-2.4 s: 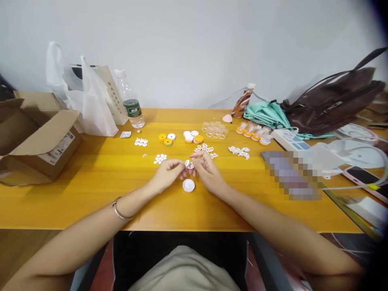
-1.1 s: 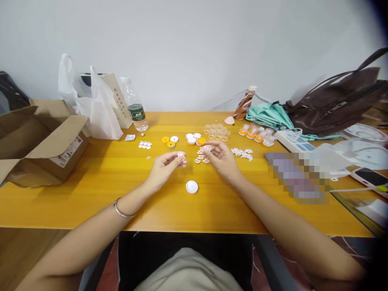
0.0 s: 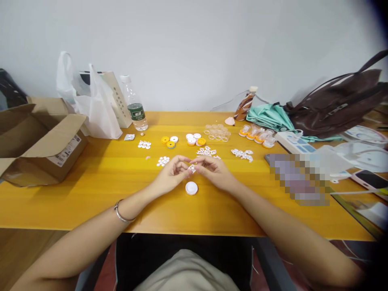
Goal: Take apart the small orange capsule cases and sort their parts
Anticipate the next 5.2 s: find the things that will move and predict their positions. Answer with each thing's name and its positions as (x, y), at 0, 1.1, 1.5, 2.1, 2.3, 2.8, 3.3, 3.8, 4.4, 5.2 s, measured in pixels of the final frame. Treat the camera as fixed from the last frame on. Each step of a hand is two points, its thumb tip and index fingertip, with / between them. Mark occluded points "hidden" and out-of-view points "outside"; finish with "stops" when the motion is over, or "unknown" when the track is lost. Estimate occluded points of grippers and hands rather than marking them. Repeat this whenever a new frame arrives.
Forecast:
white round capsule cap: (192, 188) (192, 188) (192, 188) (192, 188) (192, 188) (192, 188) (192, 188) (192, 188) (191, 185) (182, 153)
white slotted plastic plate: (193, 169) (194, 170) (194, 171) (209, 152) (208, 153) hidden hidden hidden hidden hidden
white plastic core piece: (190, 168) (190, 169) (188, 168) (187, 163) (187, 163) (188, 166) (240, 142) (248, 152) hidden hidden
left hand: (194, 171)/(191, 163) (193, 171)/(191, 179) (190, 167)/(187, 175) (186, 165)/(186, 173) (187, 165)/(187, 173) (190, 170)/(186, 177) (191, 167)/(190, 177) (193, 178)/(191, 178) (194, 194)/(192, 183) (179, 152)/(180, 150)
right hand: (195, 166)/(192, 164) (194, 167)/(194, 168) (195, 168)/(191, 170) (212, 155)/(209, 155) (211, 154)/(208, 153) (192, 169)/(188, 165) (243, 142)/(245, 145) (246, 149)/(254, 152) (191, 198)/(194, 184) (195, 195)/(191, 181)

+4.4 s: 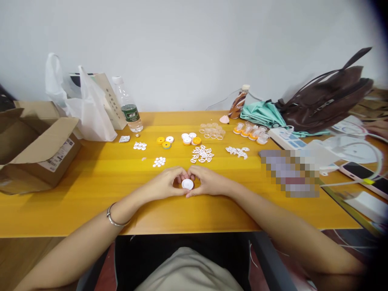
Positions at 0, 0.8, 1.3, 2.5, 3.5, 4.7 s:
white round capsule cap: (187, 184) (177, 153) (184, 133) stops
left hand: (190, 193)/(188, 183) (174, 152)/(176, 150) (183, 134)/(186, 128) (187, 185)/(184, 184) unknown
right hand: (188, 197)/(191, 183) (192, 194)/(187, 180) (193, 191)/(189, 181) (188, 190)/(191, 181) (189, 190)/(190, 180) (191, 188)/(194, 180)

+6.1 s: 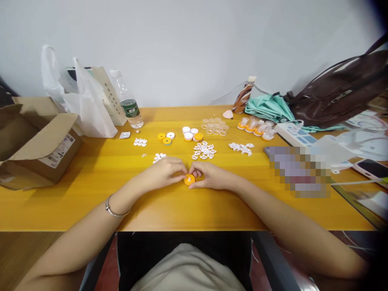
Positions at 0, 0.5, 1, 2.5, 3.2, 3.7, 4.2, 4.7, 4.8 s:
orange round capsule base: (189, 179) (191, 181) (192, 180) (192, 180) (191, 179) (191, 179) (192, 180) (195, 175) (197, 169)
right hand: (190, 188)/(192, 177) (190, 189)/(195, 178) (190, 188)/(195, 178) (190, 188)/(194, 177) (190, 188)/(193, 178) (194, 186)/(191, 177) (196, 186)/(191, 177) (195, 182)/(193, 172) (195, 177)/(195, 167)

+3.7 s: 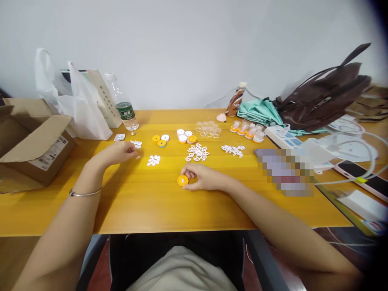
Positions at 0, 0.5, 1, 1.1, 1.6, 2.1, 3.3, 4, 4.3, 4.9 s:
orange round capsule base: (182, 180) (184, 181) (186, 176) (188, 170) (174, 157) (155, 144) stops
small white disc with peg: hidden hidden (183, 181) (183, 181) (183, 181) (183, 181) (173, 164) (131, 147) hidden hidden
orange and white capsule case: (258, 139) (258, 139) (258, 139) (258, 139) (258, 139) (258, 139) (257, 137) (209, 159) (192, 168) (186, 175)
clear plastic capsule dome: (260, 135) (260, 135) (260, 135) (260, 135) (260, 135) (260, 135) (260, 133) (209, 152) (193, 160) (190, 170)
right hand: (186, 187)/(184, 178) (189, 187)/(184, 178) (187, 183)/(186, 174) (188, 178)/(187, 169) (187, 170)/(183, 156) (189, 163)/(187, 160) (252, 136)/(264, 129) (206, 154)/(210, 148) (187, 164)/(194, 157) (179, 171)/(188, 169)

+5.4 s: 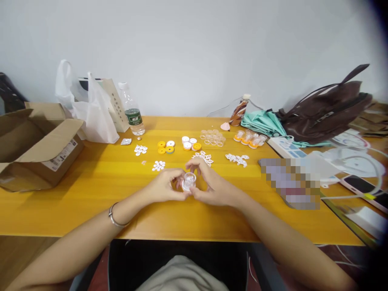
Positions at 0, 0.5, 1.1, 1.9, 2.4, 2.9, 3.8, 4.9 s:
clear plastic capsule dome: (190, 179) (189, 180) (189, 181) (188, 182) (215, 143) (212, 142) hidden hidden
white plastic core assembly: hidden hidden hidden hidden (186, 186) (186, 188) (187, 188) (188, 165)
left hand: (185, 194)/(182, 188) (184, 194)/(181, 188) (183, 195)/(182, 189) (182, 196)/(182, 190) (185, 196)/(189, 188) (185, 197)/(192, 189) (186, 198)/(188, 194) (183, 170)/(190, 164)
right hand: (188, 191)/(186, 171) (185, 187)/(190, 170) (186, 189)/(188, 173) (184, 189)/(186, 178) (211, 146)/(215, 138) (211, 147)/(214, 140) (189, 190)/(187, 189) (189, 168)/(191, 176)

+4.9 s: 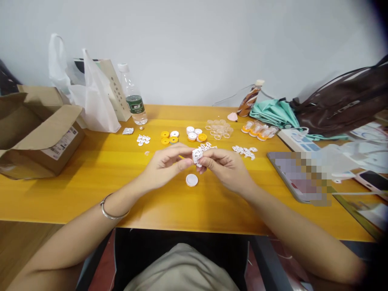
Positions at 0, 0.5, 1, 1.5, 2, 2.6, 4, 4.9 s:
white plastic core assembly: (197, 155) (195, 160) (194, 162) (196, 167) (192, 165) (194, 165) (186, 154) (191, 167)
white slotted plastic plate: hidden hidden hidden hidden hidden (196, 165) (207, 148) hidden
left hand: (191, 161)/(199, 155) (194, 168)/(193, 158) (191, 161)/(192, 163) (194, 165)/(193, 166) (194, 162)/(191, 164) (191, 168)/(192, 169) (189, 159)/(185, 161) (194, 170)/(191, 174)
right hand: (198, 159)/(200, 167) (196, 166)/(197, 155) (195, 170)/(195, 159) (199, 161)/(197, 164) (194, 162)/(194, 161) (193, 163)/(196, 162) (206, 147)/(207, 146) (193, 165)/(192, 163)

